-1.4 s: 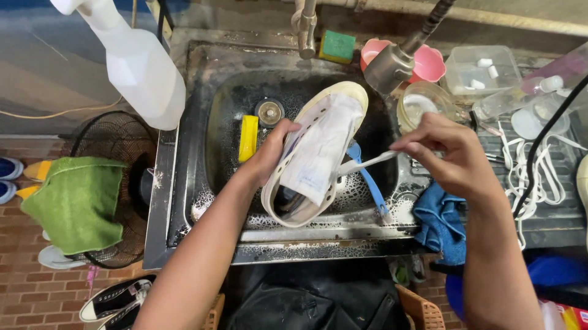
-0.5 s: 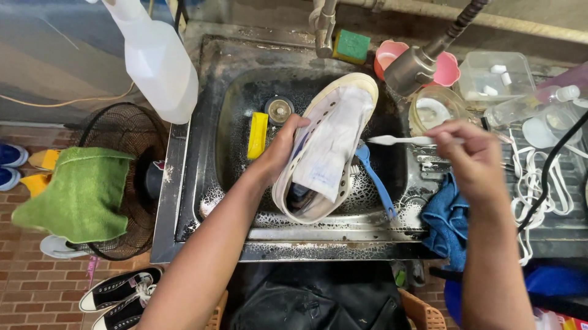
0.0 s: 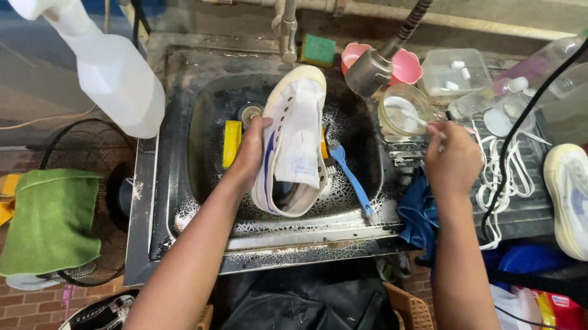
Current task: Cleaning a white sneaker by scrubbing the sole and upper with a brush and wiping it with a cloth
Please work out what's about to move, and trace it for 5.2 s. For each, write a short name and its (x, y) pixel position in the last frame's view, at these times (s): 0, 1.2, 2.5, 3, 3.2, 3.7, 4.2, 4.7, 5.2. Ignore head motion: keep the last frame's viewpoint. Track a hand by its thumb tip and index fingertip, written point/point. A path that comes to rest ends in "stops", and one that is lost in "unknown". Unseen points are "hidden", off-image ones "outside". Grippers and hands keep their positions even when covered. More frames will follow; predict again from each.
white sneaker with blue swoosh: (290, 142) (289, 142) (296, 157) (293, 153) stops
white toothbrush: (421, 122) (406, 122) (336, 143) (418, 127) (412, 119) (338, 155) (330, 153) (396, 110) (372, 118)
left hand: (271, 116)/(278, 125) (262, 120)/(275, 133) (280, 129)/(285, 149) (276, 125)/(281, 146) (270, 125)/(284, 134) (274, 125)/(284, 133) (275, 124)/(284, 134) (266, 124)/(281, 128) (274, 121)/(280, 126)
right hand: (429, 126)/(432, 131) (416, 124)/(419, 125) (368, 138)/(355, 141) (426, 127)/(422, 129) (427, 130)/(423, 127) (355, 162)/(353, 165) (329, 148)/(331, 151) (411, 122)/(410, 121) (394, 134)/(390, 127)

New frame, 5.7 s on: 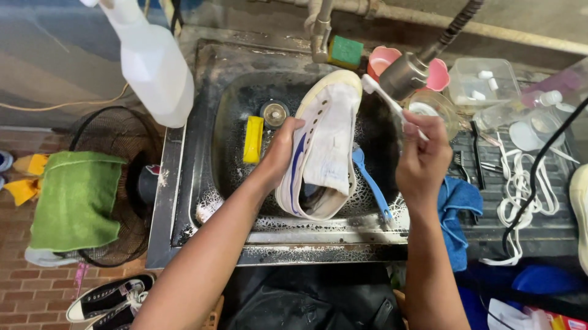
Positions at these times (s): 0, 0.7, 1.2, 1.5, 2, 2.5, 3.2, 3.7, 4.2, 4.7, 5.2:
white sneaker with blue swoosh: (321, 145) (322, 150) (316, 145) (318, 144) (316, 143) (314, 142) (340, 232) (330, 255) (329, 254) (336, 285) (338, 292)
white toothbrush: (393, 106) (387, 104) (439, 132) (371, 135) (367, 160) (441, 138) (444, 134) stops
left hand: (310, 115)/(315, 125) (306, 118)/(316, 130) (294, 120)/(304, 122) (301, 121)/(309, 128) (298, 119)/(307, 129) (303, 111)/(307, 124) (300, 256)/(289, 216) (279, 302)/(290, 291) outside/(280, 326) outside/(240, 284) outside/(246, 284)
right hand: (412, 124)/(407, 118) (401, 120)/(399, 119) (451, 144)/(448, 144) (390, 156)/(383, 155) (387, 182)/(379, 184) (456, 149)/(463, 136) (358, 288)/(386, 243) (375, 286)/(386, 233) (381, 296)/(396, 244) (378, 302)/(403, 260) (376, 320)/(412, 264)

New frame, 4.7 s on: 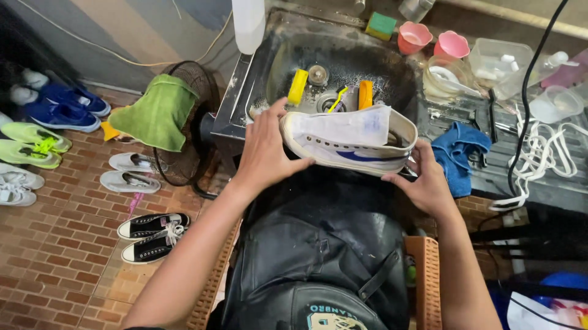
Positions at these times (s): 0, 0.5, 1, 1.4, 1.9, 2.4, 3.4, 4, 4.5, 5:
white sneaker with blue swoosh: (349, 140) (350, 141) (361, 142) stops
white wipe cloth: hidden (549, 323) (549, 323) (549, 323) (515, 315) (451, 248) (384, 168) (379, 163) (370, 163) (367, 161)
left hand: (310, 163)/(285, 97) (311, 172)/(289, 101) (311, 196)/(309, 186) (283, 203)/(288, 196) (304, 196)/(309, 187) (347, 135)/(359, 114) (334, 139)/(318, 92) (343, 148)/(322, 84) (328, 135)/(318, 87) (324, 132)/(315, 89)
right hand: (382, 177)/(406, 142) (378, 186)/(411, 132) (482, 228)/(457, 219) outside (513, 311)/(520, 317) (503, 230)/(509, 195) (426, 148)/(443, 140) (458, 144)/(463, 149) (439, 141)/(458, 149) (423, 144)/(444, 121)

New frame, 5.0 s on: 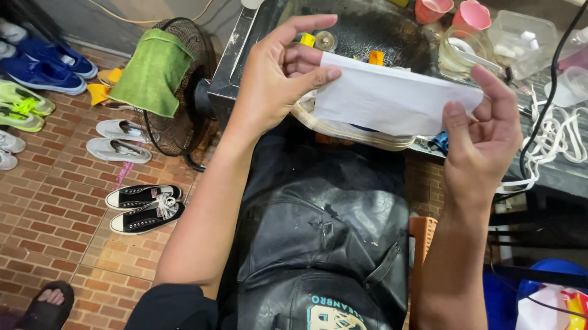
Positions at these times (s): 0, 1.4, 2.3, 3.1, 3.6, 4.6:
white sneaker with blue swoosh: (356, 132) (356, 132) (356, 132) (356, 132) (356, 132) (352, 104)
white wipe cloth: (395, 101) (359, 115) (387, 111) (391, 126) (427, 110) (408, 124)
left hand: (341, 75)/(333, 22) (319, 61)/(316, 71) (381, 90)/(373, 86) (393, 101)/(381, 97) (404, 127)/(401, 82) (372, 140)/(380, 160)
right hand: (450, 97)/(477, 70) (432, 104)/(434, 104) (445, 106)/(454, 96) (481, 117)/(451, 85) (427, 111)/(440, 107) (404, 122)/(400, 118)

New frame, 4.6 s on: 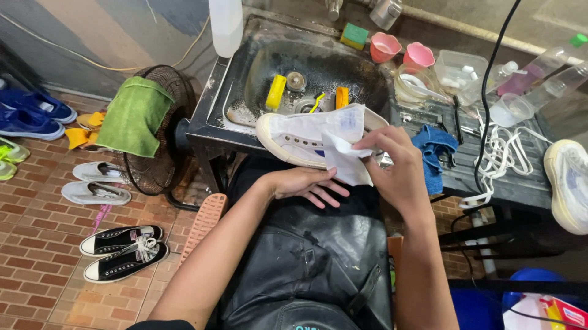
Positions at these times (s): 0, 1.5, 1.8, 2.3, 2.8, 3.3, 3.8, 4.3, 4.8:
white sneaker with blue swoosh: (317, 138) (329, 102) (345, 109) (352, 118) (351, 119) (353, 119) (351, 115) (377, 138) (380, 138)
white wipe cloth: (347, 158) (345, 176) (357, 171) (367, 170) (367, 170) (372, 168) (371, 167) (379, 191) (380, 193)
left hand: (338, 169)/(349, 186) (314, 113)/(314, 92) (304, 138)/(326, 116) (342, 154)/(341, 124) (349, 153)/(345, 130) (347, 146)/(344, 133) (348, 137)/(340, 133) (373, 161)/(358, 145) (377, 166)/(360, 147)
right hand: (361, 152)/(356, 149) (358, 164)/(366, 161) (377, 151)/(388, 153) (387, 145)/(396, 154) (389, 140)/(396, 145) (393, 161)/(418, 121) (410, 152)/(440, 106) (404, 140)/(410, 140) (404, 136)/(412, 139)

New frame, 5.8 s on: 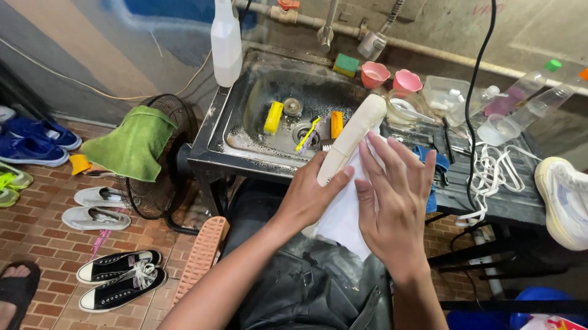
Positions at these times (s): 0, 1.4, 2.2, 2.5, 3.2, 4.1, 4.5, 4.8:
white sneaker with blue swoosh: (349, 154) (343, 173) (304, 136) (299, 133) (307, 132) (304, 124) (310, 128) (326, 133)
white wipe cloth: (347, 209) (353, 202) (321, 139) (314, 134) (322, 125) (326, 128) (331, 130) (344, 144)
left hand: (349, 169)/(341, 161) (346, 175)/(338, 156) (290, 127)/(287, 137) (285, 127)/(287, 132) (307, 139)/(291, 129) (316, 139)/(274, 124) (322, 146)/(282, 128) (334, 160)/(300, 131)
right hand: (361, 178)/(360, 144) (359, 175)/(355, 153) (339, 176)/(315, 187) (319, 198)/(313, 192) (323, 199)/(319, 167) (352, 159)/(371, 156) (341, 170)/(351, 141) (357, 173)/(370, 140)

